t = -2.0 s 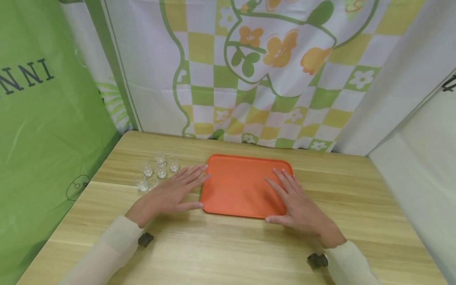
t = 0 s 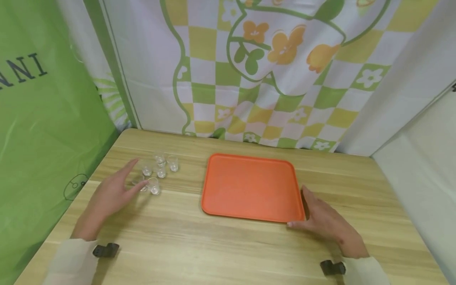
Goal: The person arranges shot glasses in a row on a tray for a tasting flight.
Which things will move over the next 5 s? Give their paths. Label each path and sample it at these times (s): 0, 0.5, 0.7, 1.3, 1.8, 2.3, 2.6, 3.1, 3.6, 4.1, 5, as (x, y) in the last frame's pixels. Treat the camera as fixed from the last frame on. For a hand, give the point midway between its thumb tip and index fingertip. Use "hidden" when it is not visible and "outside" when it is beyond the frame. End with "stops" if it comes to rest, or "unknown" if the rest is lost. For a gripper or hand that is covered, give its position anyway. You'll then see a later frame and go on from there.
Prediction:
clear shot glass: (141, 184) (141, 184) (141, 184) (141, 184) (141, 184) (139, 181) (139, 177) (142, 171) (156, 170) (179, 172) (228, 177)
left hand: (147, 169) (144, 172) (144, 174) (147, 176) (146, 177) (144, 175) (145, 171) (148, 167) (162, 168) (188, 171) (234, 177)

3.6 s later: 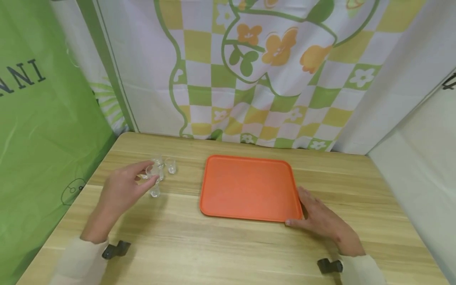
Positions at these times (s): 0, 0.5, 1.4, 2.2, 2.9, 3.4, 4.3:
clear shot glass: (153, 173) (177, 174) (225, 178) (254, 180) (275, 177) (281, 178) (283, 179)
left hand: (160, 170) (186, 172) (232, 177) (262, 178) (283, 177) (289, 177) (291, 179)

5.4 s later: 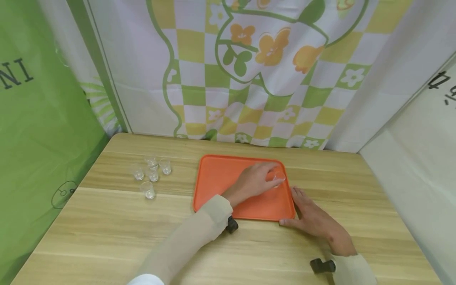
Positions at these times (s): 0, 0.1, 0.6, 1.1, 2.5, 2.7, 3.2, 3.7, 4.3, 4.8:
left hand: (283, 173) (281, 173) (267, 177) (247, 185) (179, 178) (172, 178) (162, 177) (157, 182) stops

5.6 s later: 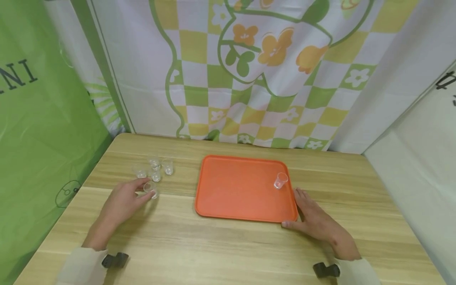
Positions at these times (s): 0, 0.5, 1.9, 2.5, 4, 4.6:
clear shot glass: (150, 190) (151, 190) (185, 178) (208, 175) (248, 178) (260, 180)
left hand: (158, 185) (158, 186) (193, 176) (214, 177) (255, 177) (267, 179)

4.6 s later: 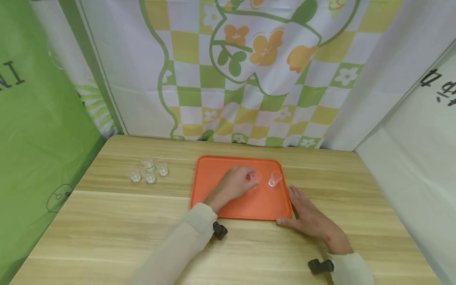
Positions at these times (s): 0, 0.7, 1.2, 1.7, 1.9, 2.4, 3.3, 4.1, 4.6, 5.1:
clear shot glass: (254, 179) (260, 178) (263, 177) stops
left hand: (261, 177) (267, 174) (269, 174) (270, 176) (270, 176) (270, 177) (266, 174) (255, 174) (240, 174) (220, 177)

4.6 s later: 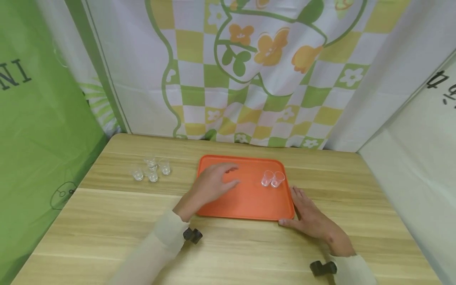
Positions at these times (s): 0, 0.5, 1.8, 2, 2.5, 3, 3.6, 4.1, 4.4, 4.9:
left hand: (243, 175) (223, 177) (166, 168) (160, 167) (148, 165) (143, 166) (142, 166) (141, 166) (141, 164) (140, 161)

